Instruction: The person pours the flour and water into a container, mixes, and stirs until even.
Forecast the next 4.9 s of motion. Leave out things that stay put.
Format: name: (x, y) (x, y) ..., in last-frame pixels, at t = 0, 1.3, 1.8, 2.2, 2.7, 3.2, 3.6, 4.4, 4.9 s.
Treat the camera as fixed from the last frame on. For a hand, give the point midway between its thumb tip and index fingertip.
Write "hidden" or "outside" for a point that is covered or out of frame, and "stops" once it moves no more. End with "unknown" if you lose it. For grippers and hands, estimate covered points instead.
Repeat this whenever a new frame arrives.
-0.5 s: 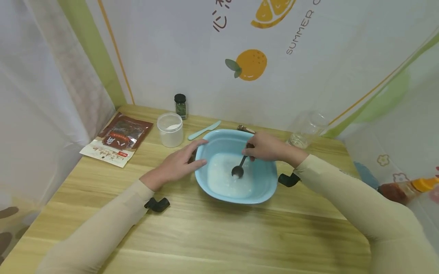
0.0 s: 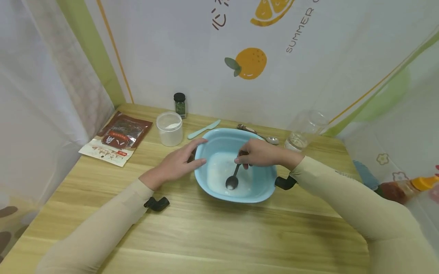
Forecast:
dark metal spoon: (236, 172) (238, 168) (226, 161) (225, 155) (224, 149) (246, 149) (251, 173) (244, 178) (242, 165)
right hand: (239, 161) (239, 158) (231, 152) (229, 148) (228, 143) (247, 146) (251, 167) (246, 169) (246, 162)

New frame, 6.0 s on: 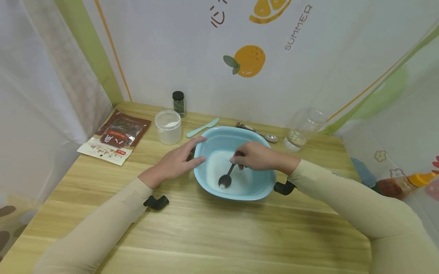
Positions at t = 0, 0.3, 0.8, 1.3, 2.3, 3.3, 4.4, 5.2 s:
dark metal spoon: (230, 170) (234, 174) (229, 171) (236, 166) (244, 163) (239, 146) (251, 159) (250, 162)
right hand: (235, 163) (235, 164) (232, 162) (239, 157) (245, 155) (243, 142) (254, 160) (253, 164)

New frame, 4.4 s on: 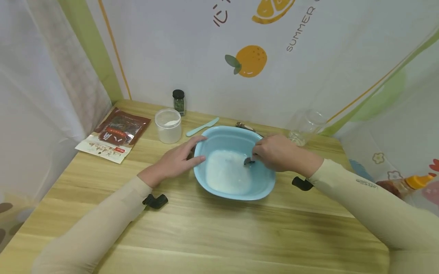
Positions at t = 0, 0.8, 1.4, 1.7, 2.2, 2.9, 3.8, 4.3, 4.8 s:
dark metal spoon: (252, 159) (251, 162) (253, 156) (242, 169) (243, 159) (235, 167) (238, 159) (239, 167) (231, 174)
right hand: (254, 160) (254, 164) (253, 155) (245, 163) (246, 156) (240, 159) (240, 157) (240, 160) (233, 163)

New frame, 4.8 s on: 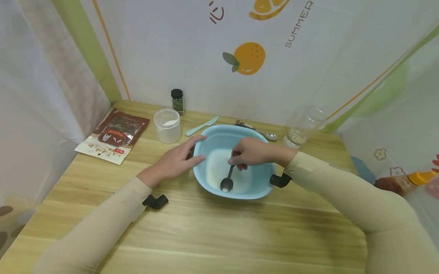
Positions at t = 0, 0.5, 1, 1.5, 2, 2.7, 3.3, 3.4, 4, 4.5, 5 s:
dark metal spoon: (230, 173) (222, 169) (220, 164) (220, 156) (216, 154) (217, 150) (214, 158) (214, 163) (240, 173) (245, 147) (239, 146)
right hand: (232, 162) (226, 160) (225, 156) (224, 150) (221, 148) (220, 145) (215, 156) (214, 161) (237, 169) (243, 144) (239, 143)

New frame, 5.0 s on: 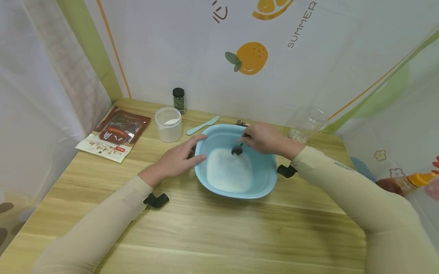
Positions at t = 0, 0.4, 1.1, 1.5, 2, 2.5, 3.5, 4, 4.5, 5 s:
dark metal spoon: (241, 145) (245, 150) (249, 152) (249, 161) (242, 168) (237, 167) (242, 159) (250, 160) (243, 173) (235, 172)
right hand: (241, 142) (245, 147) (250, 150) (249, 154) (246, 158) (243, 158) (247, 154) (251, 155) (245, 163) (238, 163)

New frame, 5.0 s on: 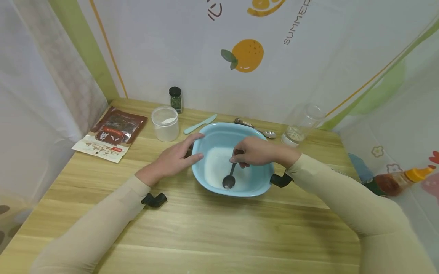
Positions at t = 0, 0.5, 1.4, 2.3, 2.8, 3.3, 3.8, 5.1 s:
dark metal spoon: (233, 170) (229, 162) (226, 154) (220, 152) (221, 145) (219, 143) (225, 171) (225, 162)
right hand: (235, 161) (233, 155) (229, 149) (224, 146) (224, 141) (221, 139) (224, 165) (227, 153)

